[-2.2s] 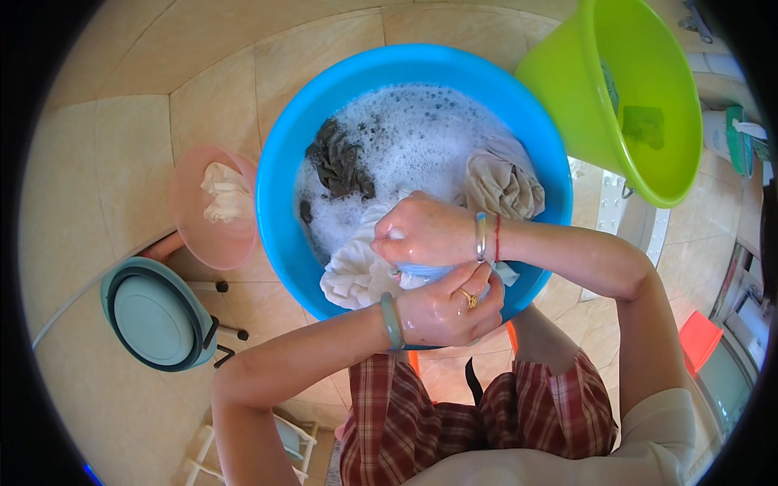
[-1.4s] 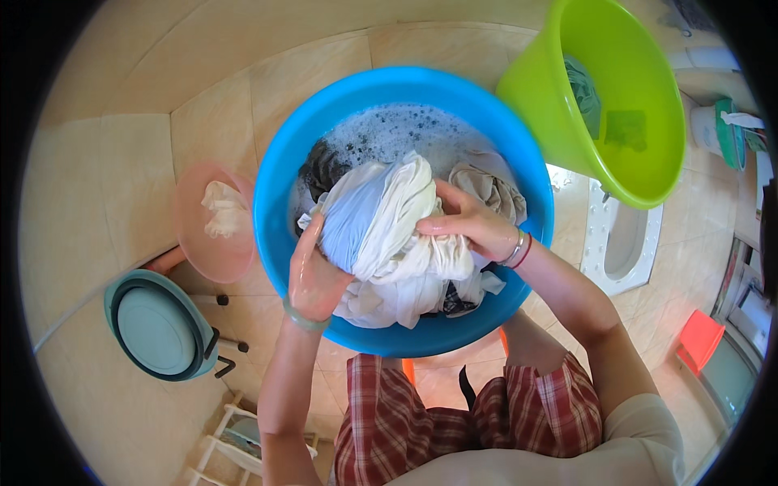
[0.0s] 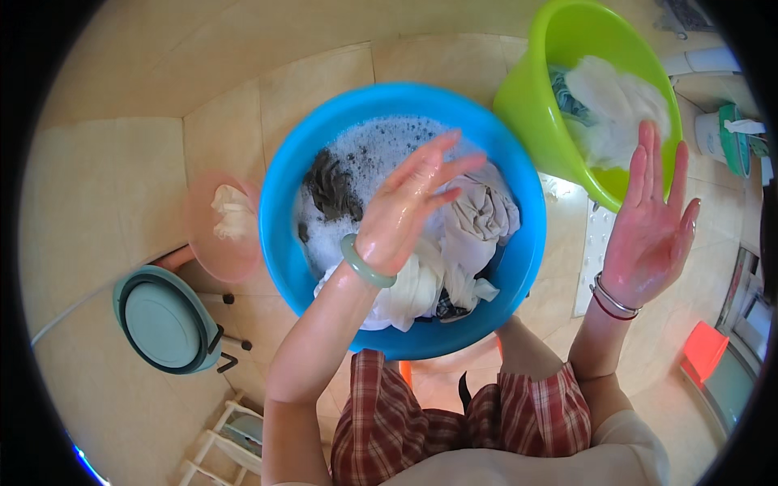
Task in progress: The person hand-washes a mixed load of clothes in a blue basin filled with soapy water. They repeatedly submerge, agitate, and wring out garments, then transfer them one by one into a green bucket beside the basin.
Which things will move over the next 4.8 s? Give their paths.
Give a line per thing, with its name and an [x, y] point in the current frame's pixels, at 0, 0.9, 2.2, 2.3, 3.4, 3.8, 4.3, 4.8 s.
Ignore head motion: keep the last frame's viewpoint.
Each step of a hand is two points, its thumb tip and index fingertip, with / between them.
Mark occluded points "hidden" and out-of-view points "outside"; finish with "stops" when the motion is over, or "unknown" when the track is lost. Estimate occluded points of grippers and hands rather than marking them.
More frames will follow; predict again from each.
blue plaid and white shirt: [464, 296] [464, 296] [429, 310] [426, 309] [377, 180] [393, 189] [391, 194] [381, 210]
white garment: [401, 292] [385, 283] [373, 283] [373, 282] [359, 283] stops
left hand: [428, 150]/[457, 141] [379, 235]/[377, 213] [387, 260]/[399, 231] [388, 260]/[400, 231] [344, 184]/[333, 170] [352, 203]/[346, 164] [385, 194]/[386, 164] [322, 170]/[360, 157]
right hand: [699, 205]/[678, 141] [402, 326]/[406, 309] [463, 316]/[464, 298] [466, 317]/[469, 298] [424, 162]/[422, 134] [435, 161]/[436, 135] [411, 176]/[420, 164] [358, 279]/[329, 264]

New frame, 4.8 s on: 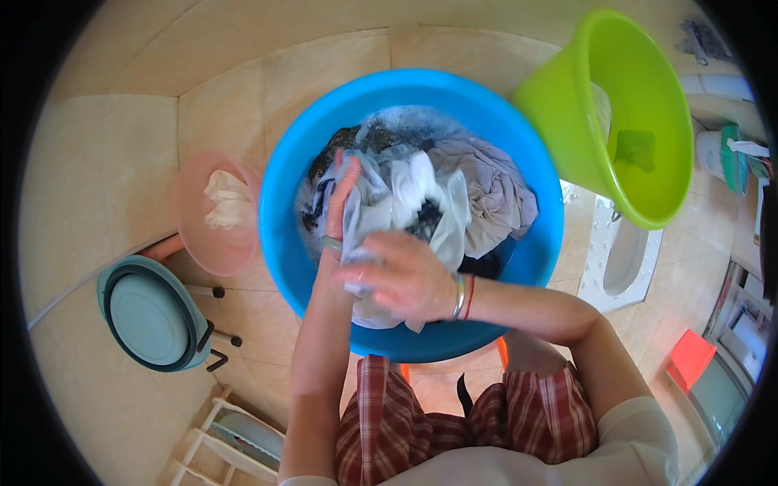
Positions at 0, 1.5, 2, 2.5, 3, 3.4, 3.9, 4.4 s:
blue plaid and white shirt: [401, 209] [390, 209] [388, 203] [392, 180] [398, 203] [395, 225] [398, 211] [406, 211]
left hand: [330, 161]/[370, 149] [347, 167]/[381, 163] [360, 181]/[374, 174] [356, 161]/[372, 158] [346, 172]/[373, 161] [361, 234]/[380, 215] [347, 211]/[338, 198] [376, 190]/[364, 165]
right hand: [368, 281]/[340, 266] [334, 292]/[327, 282] [397, 159]/[407, 162] [406, 160]/[412, 152] [317, 281]/[334, 277] [408, 157]/[400, 143] [440, 162]/[439, 135] [408, 158]/[418, 149]

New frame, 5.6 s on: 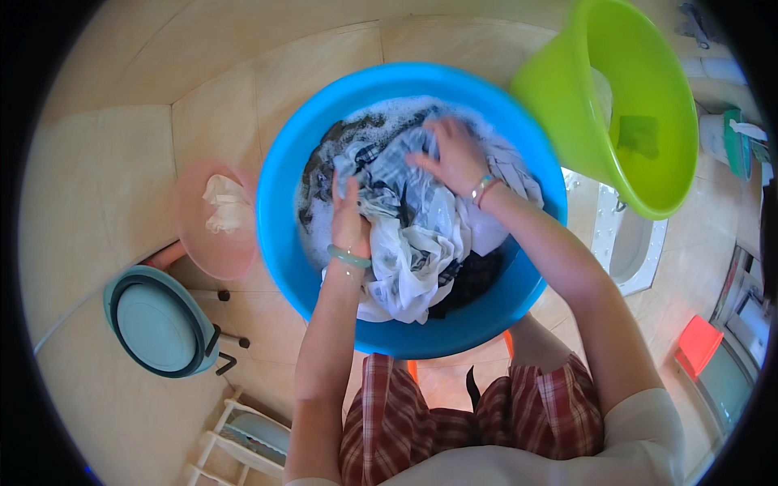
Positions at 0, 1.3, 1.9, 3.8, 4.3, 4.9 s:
blue plaid and white shirt: [407, 216] [405, 222] [393, 235] [414, 234] [412, 214] [404, 221]
left hand: [348, 175]/[351, 163] [313, 180]/[338, 167] [339, 261]/[314, 222] [388, 185]/[407, 180] [376, 172]/[400, 172] [346, 177]/[373, 187]
right hand: [410, 154]/[423, 133] [428, 147]/[427, 140] [401, 233]/[388, 132] [387, 176]/[393, 180] [408, 141]/[417, 142] [347, 259]/[361, 257]

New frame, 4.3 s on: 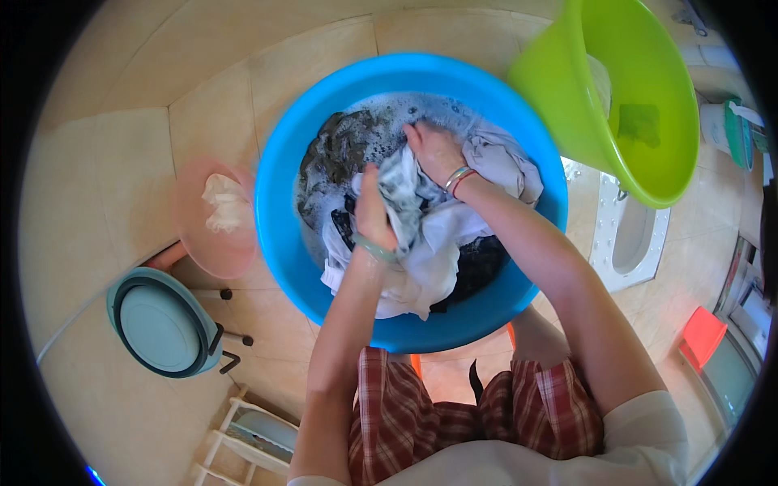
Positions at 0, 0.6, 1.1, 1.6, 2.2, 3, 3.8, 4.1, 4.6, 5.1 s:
blue plaid and white shirt: [411, 207] [402, 213] [392, 217] [400, 211] [410, 216] [346, 216] [407, 242] [411, 203] [409, 207] [412, 224]
left hand: [372, 166]/[397, 164] [343, 171]/[370, 181] [343, 188]/[350, 204] [350, 169]/[377, 168] [379, 176]/[399, 164] [177, 260]/[236, 208] [397, 208]/[381, 152] [376, 186]/[371, 171] [381, 172]/[366, 167] [376, 180]/[403, 174]
right hand: [404, 133]/[414, 134] [346, 253]/[359, 251] [341, 256]/[352, 253] [400, 158]/[402, 146] [375, 152]/[384, 160] [436, 74]/[435, 113] [437, 208]/[434, 187] [461, 120]/[464, 99] [412, 154]/[415, 141] [346, 287]/[358, 272]

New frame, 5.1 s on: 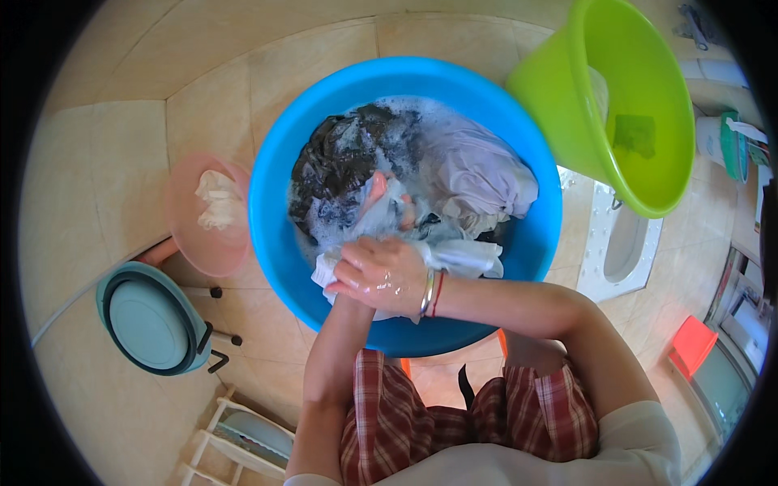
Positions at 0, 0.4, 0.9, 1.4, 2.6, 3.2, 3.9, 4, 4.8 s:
blue plaid and white shirt: [407, 228] [423, 246] [411, 217] [413, 219] [403, 218] [405, 232] [415, 227] [407, 233] [405, 207]
left hand: [373, 184]/[400, 178] [368, 188]/[387, 186] [363, 177]/[381, 176] [356, 178]/[374, 180] [353, 181]/[371, 174] [342, 182]/[364, 177] [348, 202]/[360, 207] [347, 202]/[359, 205] [345, 189]/[353, 178]
right hand: [340, 289]/[352, 274] [377, 182]/[387, 182] [403, 153]/[412, 151] [365, 278]/[362, 272] [401, 151]/[407, 147] [342, 303]/[349, 294] [347, 241]/[359, 241] [346, 245]/[357, 245] [368, 249]/[365, 247]

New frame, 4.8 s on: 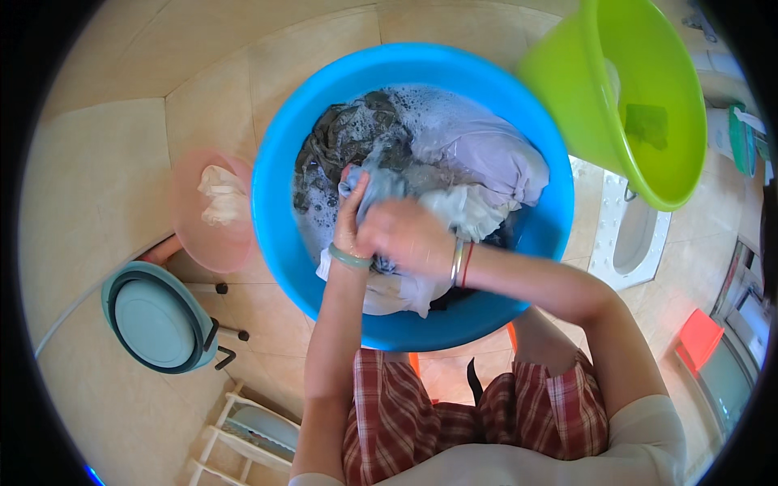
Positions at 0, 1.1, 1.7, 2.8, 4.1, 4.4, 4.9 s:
blue plaid and white shirt: [416, 197] [429, 232] [413, 195] [425, 238] [436, 214] [411, 211] [417, 197]
left hand: [353, 179]/[361, 167] [370, 180]/[386, 178] [352, 176]/[359, 167] [361, 182]/[371, 200] [367, 178]/[372, 182] [346, 168]/[361, 161] [355, 170]/[354, 159]
right hand: [378, 241]/[375, 238] [394, 154]/[403, 157] [373, 237]/[371, 235] [385, 187]/[396, 189] [334, 226]/[357, 228] [411, 145]/[421, 145] [381, 233]/[377, 228]

